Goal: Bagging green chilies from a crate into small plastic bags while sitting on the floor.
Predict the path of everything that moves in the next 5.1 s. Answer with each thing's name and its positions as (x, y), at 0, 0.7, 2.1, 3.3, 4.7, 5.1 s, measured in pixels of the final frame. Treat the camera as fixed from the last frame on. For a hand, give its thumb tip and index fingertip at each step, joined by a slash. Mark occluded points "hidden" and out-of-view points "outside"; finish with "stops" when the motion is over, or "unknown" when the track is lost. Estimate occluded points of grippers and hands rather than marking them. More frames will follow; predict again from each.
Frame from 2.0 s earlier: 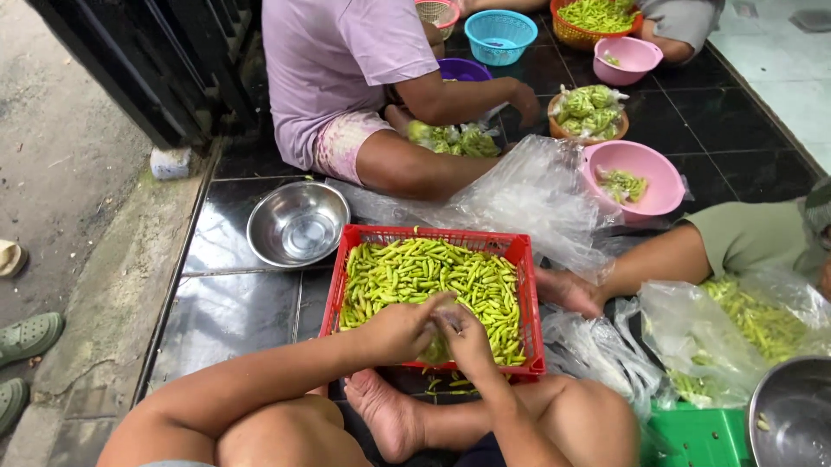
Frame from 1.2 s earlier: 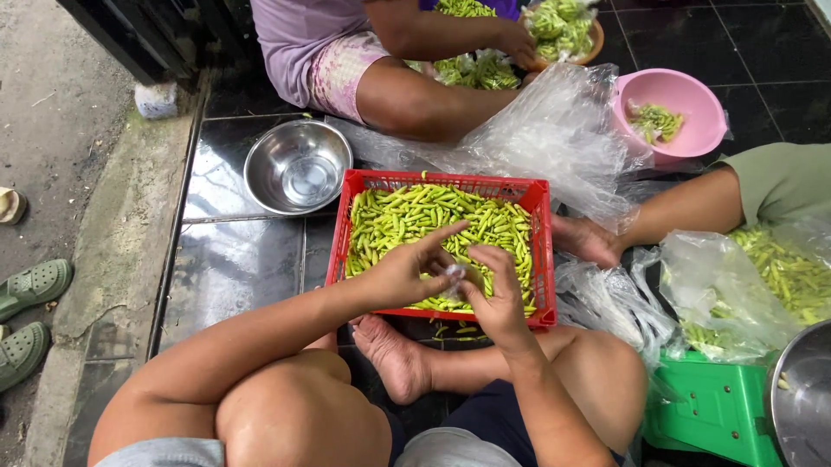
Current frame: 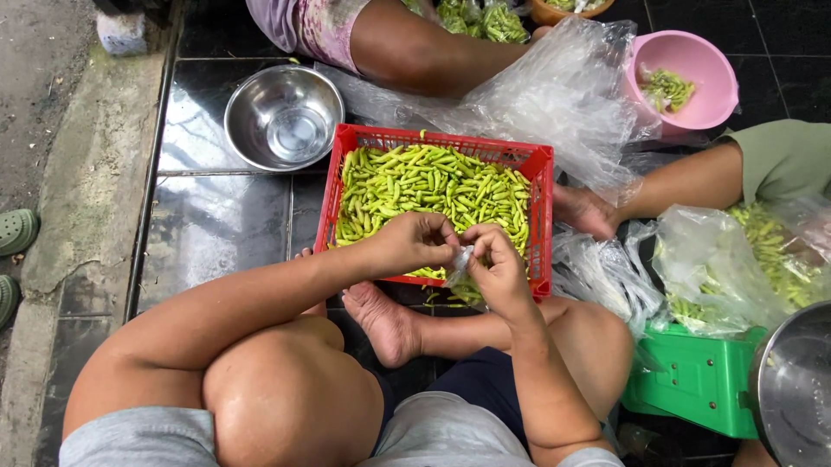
small knotted bag of green chilies: (464, 280) (453, 279) (672, 57) stops
small open clear plastic bag: hidden hidden hidden (444, 196) (443, 223) (440, 235)
left hand: (456, 253)/(456, 248) (456, 238)/(456, 229) (441, 248)/(448, 233) (433, 227)/(429, 224) (430, 245)/(431, 238) (427, 236)/(430, 227)
right hand: (460, 254)/(478, 257) (451, 289)/(455, 262) (576, 180)/(584, 180) (459, 234)/(455, 236) (468, 239)/(461, 232) (460, 241)/(458, 240)

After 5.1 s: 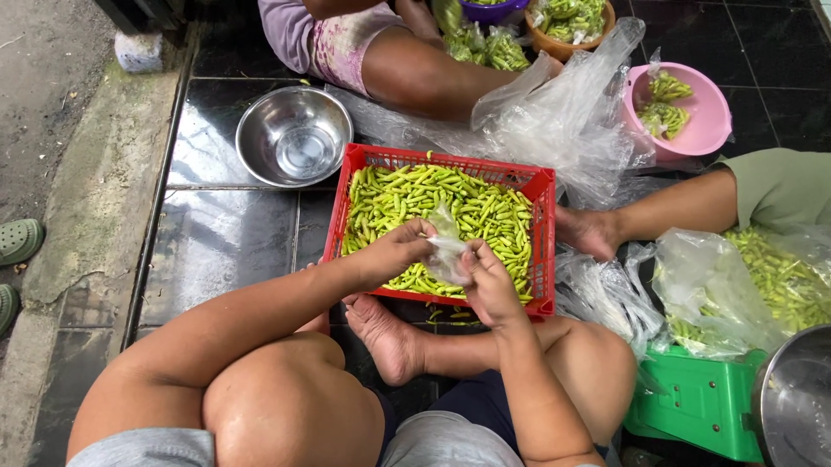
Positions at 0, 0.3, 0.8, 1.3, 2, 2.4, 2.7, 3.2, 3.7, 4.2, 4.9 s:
small open clear plastic bag: (447, 246) (447, 248) (446, 262) (437, 246) (419, 258) (413, 259) (406, 255) (410, 241) (406, 245) (416, 242) (424, 247)
handful of green chilies: hidden hidden hidden hidden hidden hidden (453, 215) (418, 236) (423, 237) (431, 239) (435, 242)
left hand: (434, 247)/(437, 239) (449, 272)/(441, 253) (437, 250)/(428, 244) (429, 255)/(421, 242) (409, 263)/(410, 246) (411, 253)/(407, 243) (408, 243)/(400, 241) (401, 234)/(399, 231) (398, 239)/(403, 227) (402, 242)/(410, 224) (421, 236)/(410, 234)
right hand: (466, 253)/(464, 252) (452, 273)/(463, 242) (452, 256)/(468, 230) (451, 251)/(431, 242) (422, 209)/(434, 180) (450, 221)/(446, 206) (439, 220)/(440, 205) (426, 246)/(413, 218) (435, 229)/(435, 218) (454, 224)/(450, 216) (436, 242)/(445, 232)

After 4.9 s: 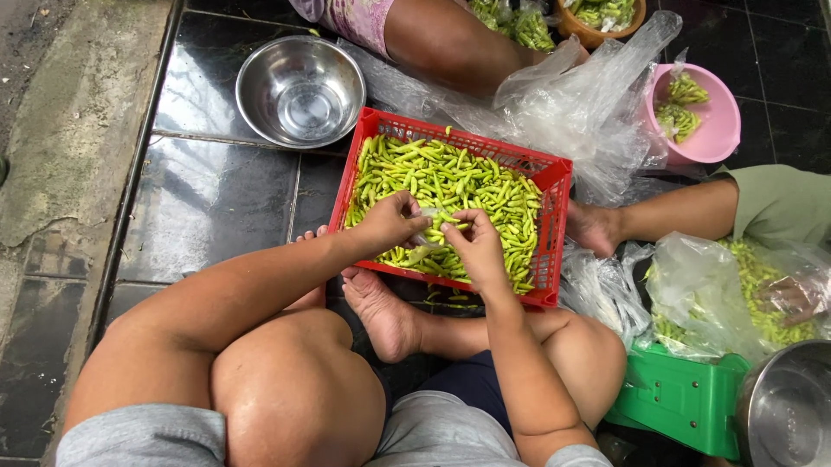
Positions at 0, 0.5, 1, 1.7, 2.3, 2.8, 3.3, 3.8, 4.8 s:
small open clear plastic bag: (432, 230) (444, 231) (449, 234) (442, 237) (439, 239) (424, 231) (431, 241) (434, 235) (440, 230)
right hand: (444, 226)/(455, 217) (453, 233)/(476, 201) (464, 235)/(478, 206) (457, 230)/(471, 207) (445, 248)/(436, 238) (489, 224)/(512, 194) (476, 235)/(484, 218) (475, 228)/(475, 219) (470, 226)/(470, 209)

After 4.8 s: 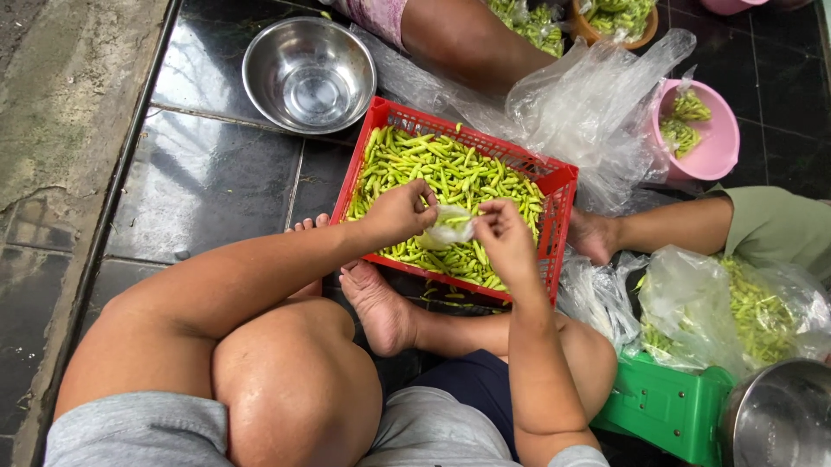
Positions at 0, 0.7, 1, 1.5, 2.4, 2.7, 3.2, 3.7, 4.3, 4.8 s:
left hand: (437, 214)/(433, 208) (447, 223)/(445, 213) (441, 223)/(439, 208) (438, 219)/(437, 204) (436, 206)/(433, 192) (435, 200)/(432, 195) (435, 193)/(431, 191) (441, 209)/(438, 201) (451, 203)/(442, 198) (444, 187)/(438, 187)
right hand: (479, 225)/(480, 208) (457, 240)/(449, 225) (446, 240)/(443, 215) (438, 269)/(459, 210) (477, 210)/(481, 190) (455, 225)/(443, 199) (468, 203)/(463, 185) (486, 195)/(490, 184) (449, 258)/(465, 241) (480, 227)/(477, 219)

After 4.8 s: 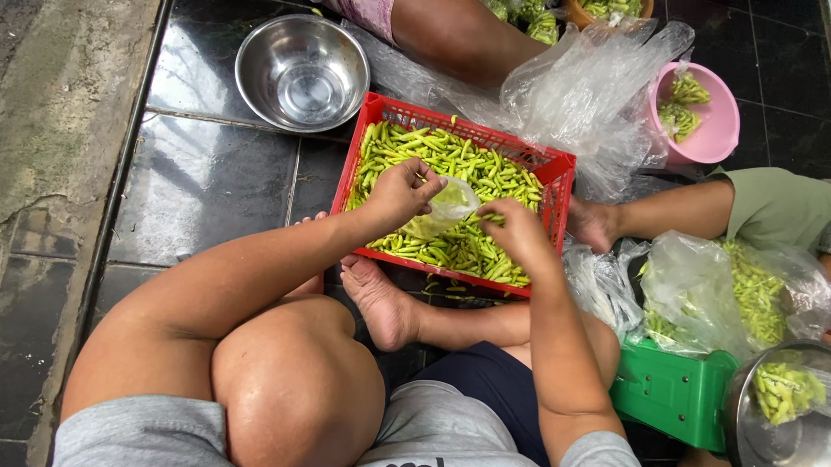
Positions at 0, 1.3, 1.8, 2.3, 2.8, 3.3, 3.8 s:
left hand: (442, 183)/(435, 183) (438, 178)/(431, 181) (437, 176)/(433, 177) (445, 193)/(430, 188) (454, 195)/(444, 174) (450, 186)/(444, 170) (458, 170)/(457, 168)
right hand: (480, 221)/(477, 213) (457, 195)/(451, 183) (497, 183)/(499, 172) (452, 206)/(456, 202) (478, 202)/(482, 203) (489, 201)/(492, 194) (468, 211)/(463, 177)

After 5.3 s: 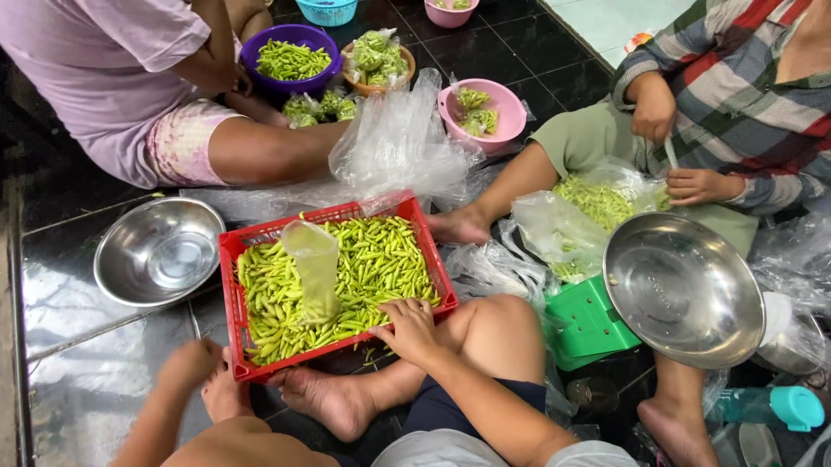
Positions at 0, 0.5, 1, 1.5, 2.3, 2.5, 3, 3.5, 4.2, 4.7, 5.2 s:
small open clear plastic bag: (313, 270) (313, 270) (313, 270) (313, 270) (313, 270) (313, 270) (313, 270) (313, 270) (313, 270) (318, 286) (322, 251)
handful of green chilies: hidden hidden hidden hidden hidden hidden (412, 252) (507, 189) hidden hidden hidden
left hand: (218, 351)/(217, 366) (251, 375)/(251, 369) (253, 384)/(254, 360) (268, 382)/(253, 367) (265, 387)/(250, 361) (265, 389)/(255, 367) (260, 382)/(242, 352) (256, 380)/(242, 358) (218, 338)/(206, 337) (319, 265)/(318, 267) (302, 252)/(277, 224)
right hand: (368, 328)/(379, 307) (372, 330)/(382, 312) (372, 331)/(381, 313) (377, 333)/(384, 315) (364, 289)/(372, 275) (357, 294)/(377, 292) (410, 237)/(410, 228) (551, 180)/(510, 163) (383, 252)/(378, 245) (339, 278)/(325, 255) (326, 260)/(321, 245)

